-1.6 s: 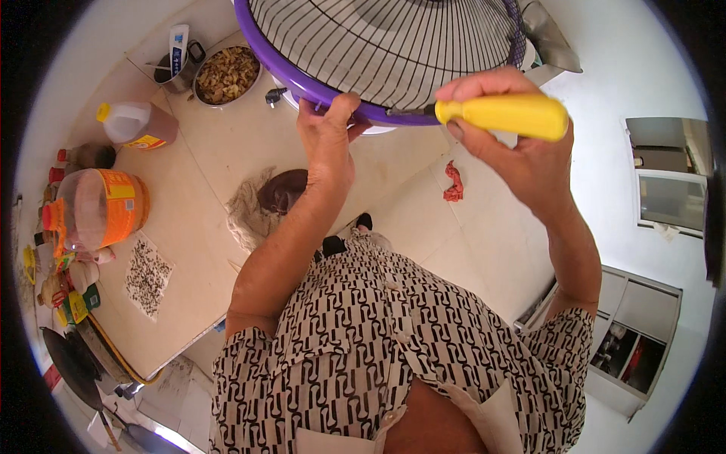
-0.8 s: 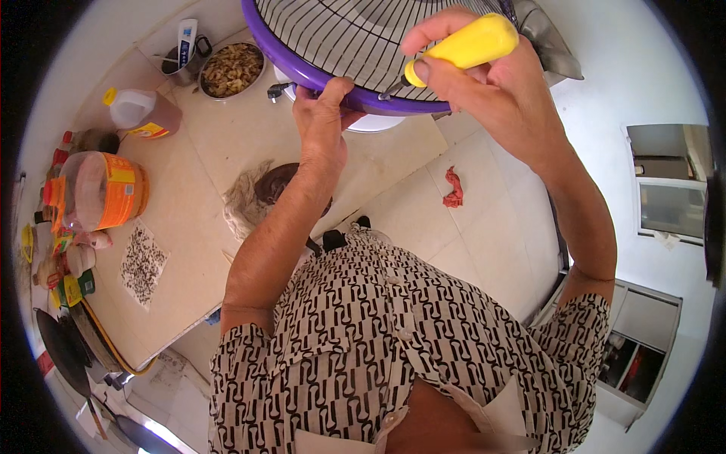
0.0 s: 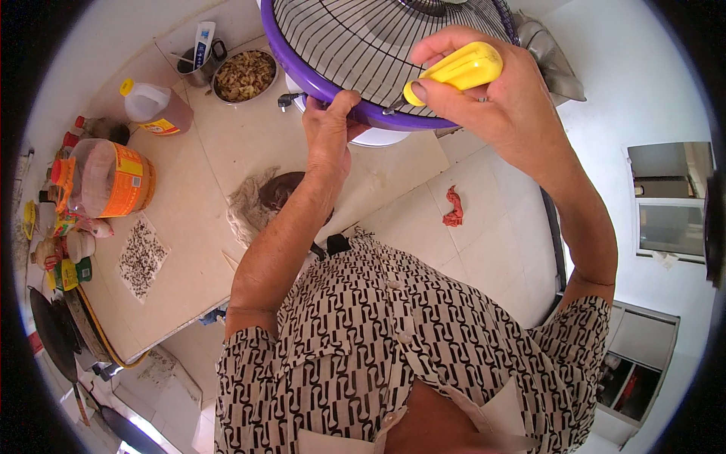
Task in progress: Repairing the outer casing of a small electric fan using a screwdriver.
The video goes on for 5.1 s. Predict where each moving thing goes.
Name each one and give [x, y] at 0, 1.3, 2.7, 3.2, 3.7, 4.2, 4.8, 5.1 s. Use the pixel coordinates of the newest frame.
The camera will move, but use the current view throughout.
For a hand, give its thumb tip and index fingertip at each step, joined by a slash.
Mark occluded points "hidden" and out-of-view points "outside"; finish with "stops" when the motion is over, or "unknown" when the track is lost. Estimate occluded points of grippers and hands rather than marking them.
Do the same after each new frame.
yellow-handled screwdriver: [448, 74] [460, 70] [468, 76] [473, 78] [470, 87] [480, 81] stops
purple-rimmed electric fan: [388, 34] [392, 31] [392, 30] stops
right hand: [424, 91]/[421, 68] [434, 92]/[427, 77] [423, 110]/[429, 74] [426, 106]/[426, 78] [430, 115]/[434, 83] [439, 102]/[450, 71] [437, 103]/[448, 75] [437, 106]/[445, 81]

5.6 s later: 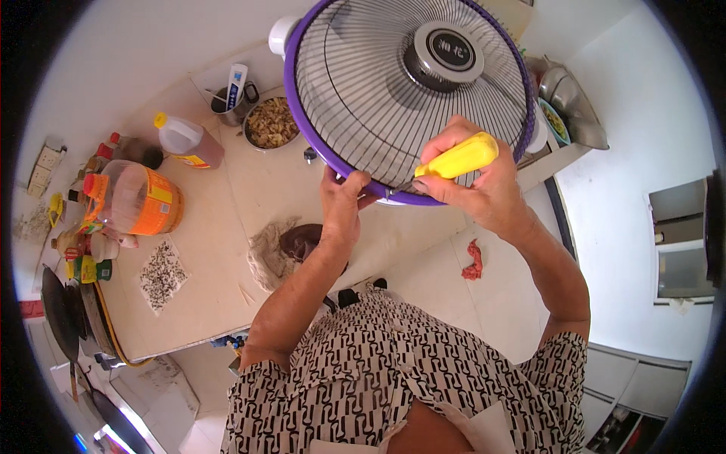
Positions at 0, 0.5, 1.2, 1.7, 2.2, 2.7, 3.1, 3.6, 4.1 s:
yellow-handled screwdriver: [451, 161] [420, 171] [313, 175] [427, 161] [439, 190] [428, 201] [427, 183] [434, 185] [439, 196]
purple-rimmed electric fan: [411, 85] [396, 89] [380, 85] [414, 99] [414, 114] [402, 120] stops
left hand: [366, 173]/[355, 156] [339, 176]/[335, 161] [307, 173]/[316, 159] [366, 172]/[360, 154] [370, 192]/[357, 166] [371, 206]/[346, 171] [375, 202]/[352, 166] [381, 208]/[360, 166] [389, 209]/[361, 167]
right hand: [420, 184]/[432, 160] [386, 195]/[396, 172] [313, 193]/[312, 167] [398, 188]/[407, 165] [408, 207]/[416, 185] [398, 217]/[404, 197] [400, 204]/[405, 183] [406, 205]/[410, 182] [413, 215]/[415, 193]

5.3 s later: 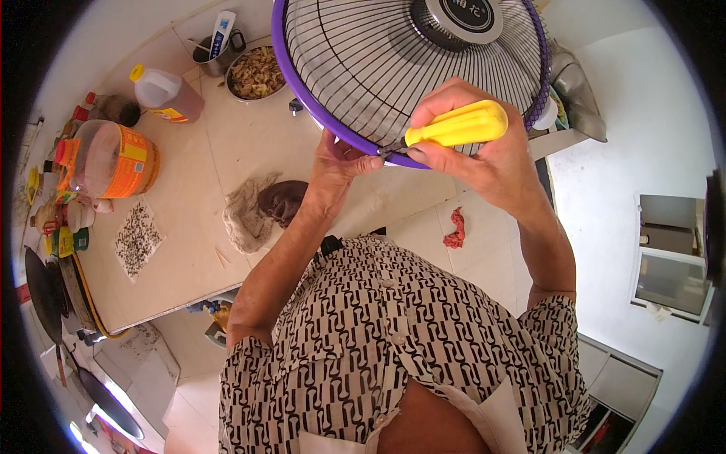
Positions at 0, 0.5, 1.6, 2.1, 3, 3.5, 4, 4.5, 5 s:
yellow-handled screwdriver: [451, 127] [440, 133] [458, 158] [471, 142] [478, 140] [480, 156] [477, 202] [323, 195] [321, 193]
purple-rimmed electric fan: [411, 54] [412, 59] [412, 59] [413, 55] [411, 52] [414, 51] [419, 52] [431, 52] [428, 45]
left hand: [385, 160]/[356, 109] [387, 165]/[357, 114] [372, 145]/[356, 119] [378, 135]/[356, 117] [381, 149]/[363, 115] [387, 154]/[363, 113] [393, 158]/[368, 116] stops
right hand: [414, 152]/[419, 124] [409, 157]/[412, 129] [422, 172]/[437, 144] [433, 156]/[444, 129] [439, 152]/[446, 128] [437, 167]/[448, 140] [467, 202]/[463, 194] [322, 186]/[316, 190] [400, 198]/[388, 178]

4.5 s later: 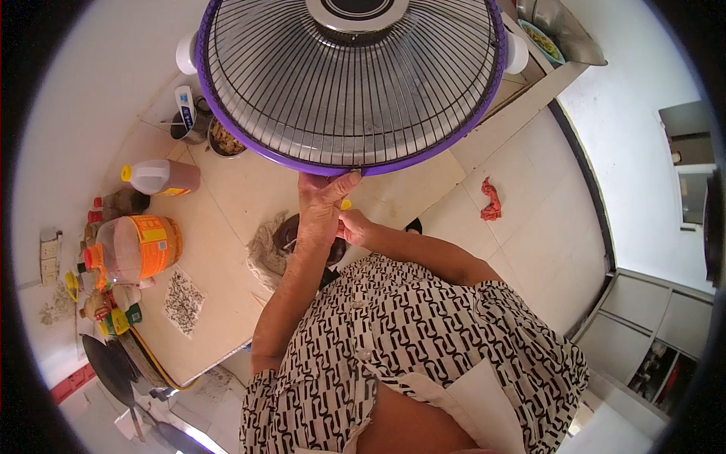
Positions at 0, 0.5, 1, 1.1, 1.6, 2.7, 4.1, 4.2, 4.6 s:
yellow-handled screwdriver: [331, 215] [319, 217] [299, 221] stops
purple-rimmed electric fan: [353, 51] [344, 47] [345, 34] [349, 35] [351, 48] [349, 50] [343, 56] [346, 52] [339, 52]
small metal screw: [326, 178] [326, 178] [326, 178] [326, 178] [326, 178] [345, 176] [304, 200] [264, 204] [231, 234]
left hand: [356, 176]/[326, 141] [356, 175]/[327, 139] [356, 171]/[333, 140] [354, 169]/[335, 139] [346, 164]/[336, 137] [361, 178]/[347, 171] [307, 201]/[305, 198] [269, 213]/[267, 211] [239, 232]/[235, 230]
right hand: [326, 207]/[324, 211] [384, 204]/[372, 185] [415, 170]/[401, 155] [416, 169]/[404, 154] [406, 161]/[401, 146] [393, 162]/[388, 150] [382, 165]/[379, 161] [383, 167]/[380, 163] [393, 166]/[392, 158]

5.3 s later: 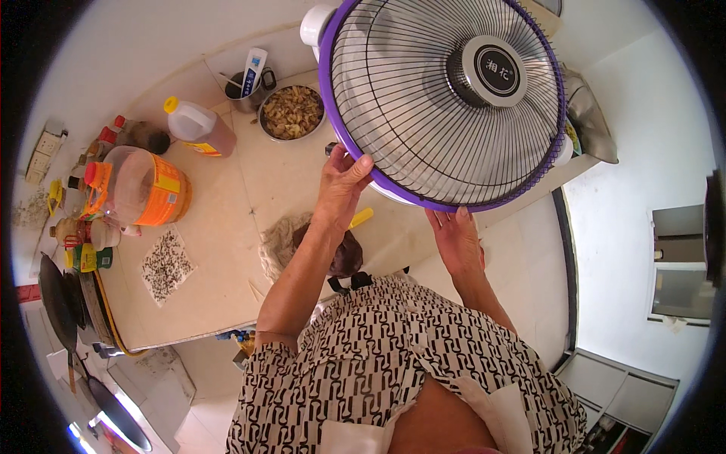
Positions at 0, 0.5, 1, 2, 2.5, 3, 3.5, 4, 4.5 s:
purple-rimmed electric fan: [442, 93] [447, 99] [442, 92] [442, 84] [441, 90] [416, 101] [379, 106] [362, 89] [362, 89]
left hand: [367, 154]/[360, 136] [371, 161]/[364, 144] [383, 149]/[365, 133] [359, 120]/[376, 115] [324, 137]/[341, 127] [270, 166]/[280, 140] [232, 204]/[254, 175] [223, 208]/[251, 184] [224, 212]/[247, 184]
right hand: [459, 208]/[455, 190] [465, 214]/[459, 192] [434, 216]/[432, 174] [378, 125]/[360, 86] [329, 145]/[325, 95] [388, 242]/[358, 195] [342, 260]/[304, 239] [327, 271]/[299, 241] [325, 276]/[297, 248]

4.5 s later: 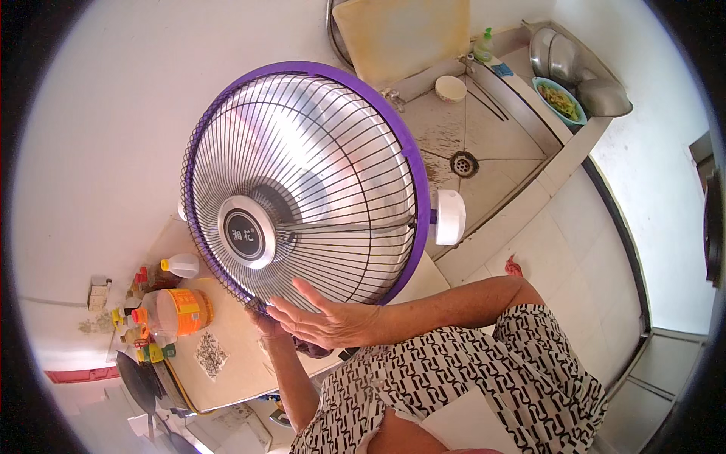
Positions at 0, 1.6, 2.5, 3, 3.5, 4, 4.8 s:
purple-rimmed electric fan: [304, 191] [311, 194] [308, 197] [309, 184] [309, 190] [319, 185] [328, 184]
left hand: [244, 312]/[257, 288] [270, 299]/[274, 276] [255, 266]/[263, 252] [250, 257]/[253, 241] [250, 254]/[251, 241] [259, 253]/[258, 239] [276, 326]/[283, 321]
right hand: [310, 339]/[281, 322] [330, 329]/[301, 320] [318, 283]/[251, 261] [296, 274]/[247, 213] [366, 246]/[282, 211] [366, 326]/[339, 301] [365, 316]/[357, 307]

